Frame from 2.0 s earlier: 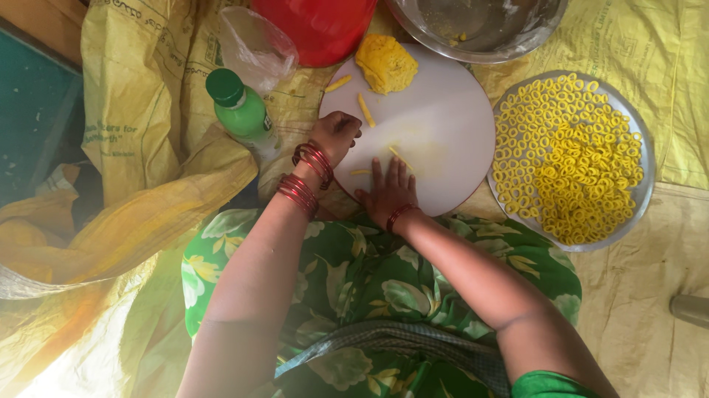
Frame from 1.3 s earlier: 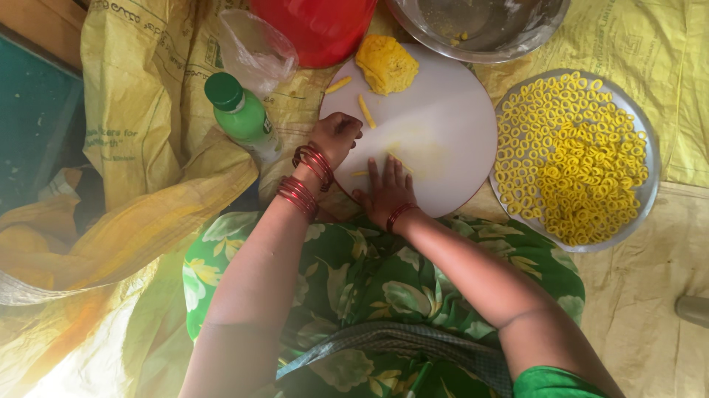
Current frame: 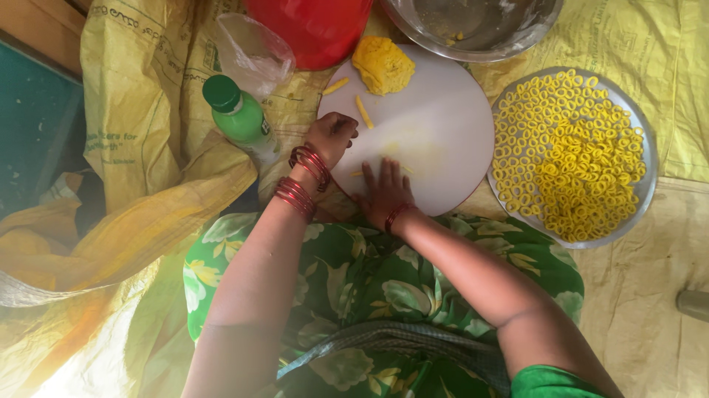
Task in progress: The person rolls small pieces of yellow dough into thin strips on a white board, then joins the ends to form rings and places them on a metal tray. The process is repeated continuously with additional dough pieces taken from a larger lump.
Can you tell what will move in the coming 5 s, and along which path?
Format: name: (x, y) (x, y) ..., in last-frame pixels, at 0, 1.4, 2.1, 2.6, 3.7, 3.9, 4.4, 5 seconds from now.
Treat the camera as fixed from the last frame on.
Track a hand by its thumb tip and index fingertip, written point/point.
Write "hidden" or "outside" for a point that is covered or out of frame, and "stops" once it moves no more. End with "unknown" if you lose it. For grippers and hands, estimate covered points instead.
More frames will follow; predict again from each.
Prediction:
small yellow dough piece: (391, 163) (391, 134) (389, 136) (388, 142) (384, 141) (387, 143) (383, 142) (457, 141)
left hand: (353, 124)/(354, 126) (375, 144)/(376, 135) (369, 128)/(377, 119) (378, 136)/(381, 130) (374, 134)/(379, 130) (377, 143)/(380, 141) (369, 130)/(377, 136) (367, 127)/(374, 131)
right hand: (358, 197)/(369, 164) (400, 133)/(400, 126) (401, 135)/(400, 130) (395, 140)/(394, 137) (395, 141)/(392, 130) (393, 142)/(390, 132) (393, 141)/(389, 130) (461, 138)/(462, 131)

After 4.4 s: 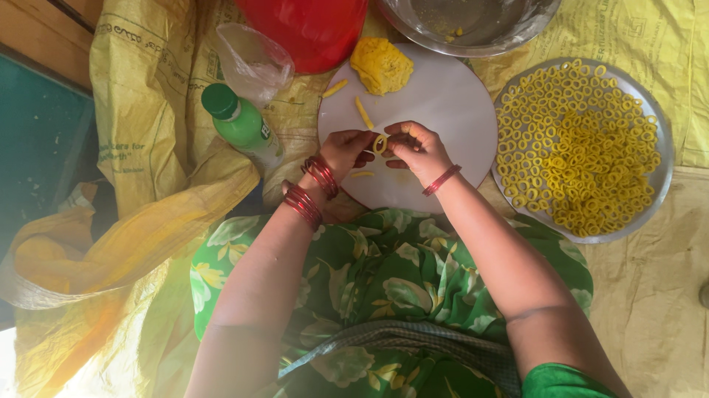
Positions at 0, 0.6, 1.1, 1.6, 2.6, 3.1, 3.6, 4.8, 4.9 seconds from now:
small yellow dough piece: (380, 145) (460, 140) stops
small yellow dough piece: (361, 174) (361, 174) (361, 174) (409, 155) (426, 143) (405, 149) (399, 160) (392, 164) (392, 164)
left hand: (367, 133)/(377, 139) (365, 131)/(374, 135) (354, 121)/(362, 124) stops
right hand: (391, 143)/(387, 132) (465, 137)/(467, 129) (390, 164)/(391, 159) (418, 150)/(419, 151) (414, 153)/(441, 121) (379, 178)/(406, 149) (368, 197)/(396, 166) (369, 184)/(384, 149) (358, 199)/(371, 164)

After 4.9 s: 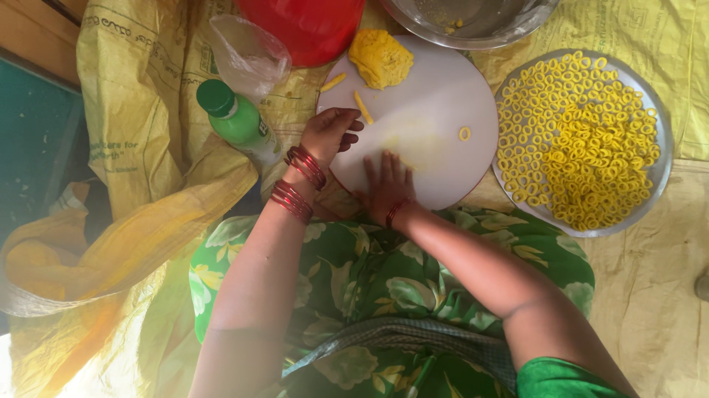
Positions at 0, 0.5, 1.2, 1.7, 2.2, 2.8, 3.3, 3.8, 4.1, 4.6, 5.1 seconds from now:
small yellow dough piece: (390, 156) (395, 160) (400, 170) (395, 155) (379, 146) (394, 128) (381, 141) (385, 146) (387, 147) (386, 149) (387, 141)
left hand: (349, 113)/(358, 116) (349, 114)/(357, 115) (349, 114)/(357, 115) (349, 115)/(359, 119) (364, 125)/(371, 130) (376, 143)/(377, 137) (369, 130)/(375, 118) (378, 140)/(381, 131) (380, 145)/(381, 138) (382, 148)/(386, 129) (378, 143)/(376, 123)
right hand: (356, 192)/(369, 156) (361, 196)/(379, 162) (380, 199)/(384, 191) (384, 165)/(388, 165) (393, 134)/(391, 134) (411, 118)/(408, 118) (394, 131)/(390, 132) (393, 137)/(391, 136) (392, 136)/(391, 128) (398, 131)/(395, 123) (394, 145)/(389, 128)

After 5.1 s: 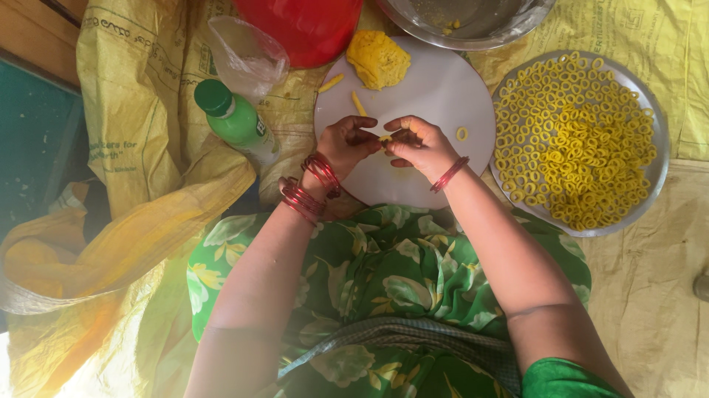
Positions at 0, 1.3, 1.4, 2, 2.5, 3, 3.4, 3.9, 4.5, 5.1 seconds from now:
small yellow dough piece: (385, 140) (440, 111) (474, 112) (477, 123) (478, 131) stops
long yellow dough strip: (360, 106) (360, 106) (360, 106) (360, 106) (360, 117) (384, 148) (371, 133) hidden hidden hidden
left hand: (376, 143)/(374, 124) (361, 121)/(368, 118) (362, 121)/(368, 120) (323, 102)/(325, 95) (316, 100)/(320, 91) (321, 100)/(326, 93) (323, 101)/(327, 97) (326, 102)/(331, 97) (325, 101)/(329, 98) (318, 93)/(320, 92)
right hand: (392, 145)/(387, 128) (445, 115)/(450, 97) (469, 116)/(478, 99) (463, 119)/(462, 112) (367, 150)/(368, 124) (408, 156)/(419, 128) (358, 178)/(367, 137) (374, 173)/(386, 131) (361, 182)/(375, 139) (353, 186)/(360, 143)

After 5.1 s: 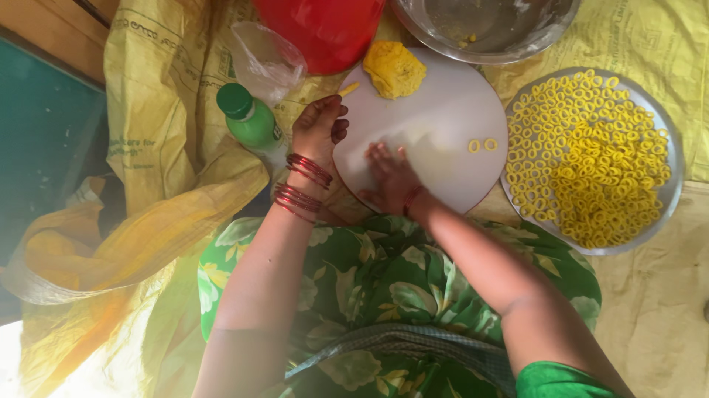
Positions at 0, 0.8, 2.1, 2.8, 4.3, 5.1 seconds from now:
long yellow dough strip: hidden hidden (404, 146) (409, 147) (410, 159) (402, 163)
left hand: (334, 102)/(336, 101) (314, 102)/(325, 112) (343, 114)/(338, 108) stops
right hand: (363, 194)/(371, 152) (383, 167)/(396, 133) (373, 192)/(405, 161) (375, 185)/(405, 154) (377, 201)/(413, 172) (370, 201)/(399, 168)

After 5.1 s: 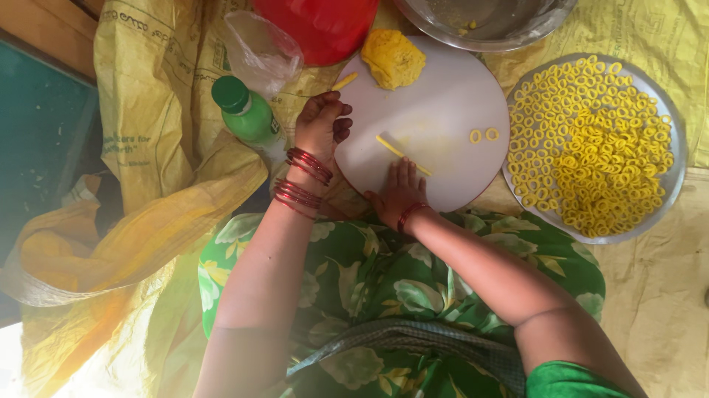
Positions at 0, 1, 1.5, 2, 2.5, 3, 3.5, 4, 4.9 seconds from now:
long yellow dough strip: (402, 155) (408, 140) (406, 155) (413, 129) (409, 149) (407, 146) (413, 135) (403, 149) (409, 142)
left hand: (337, 104)/(336, 97) (334, 101)/(336, 93) (337, 93)/(338, 84) (334, 92)/(335, 82) (337, 90)/(339, 82) (335, 89)/(337, 81) (334, 90)/(337, 80) (335, 93)/(336, 85) (336, 100)/(337, 91)
right hand: (369, 193)/(398, 160) (377, 152)/(404, 121) (365, 184)/(392, 152) (375, 128)/(402, 97) (362, 171)/(386, 136) (358, 170)/(383, 135) (355, 134)/(380, 103) (377, 191)/(405, 159) (390, 194)/(417, 163)

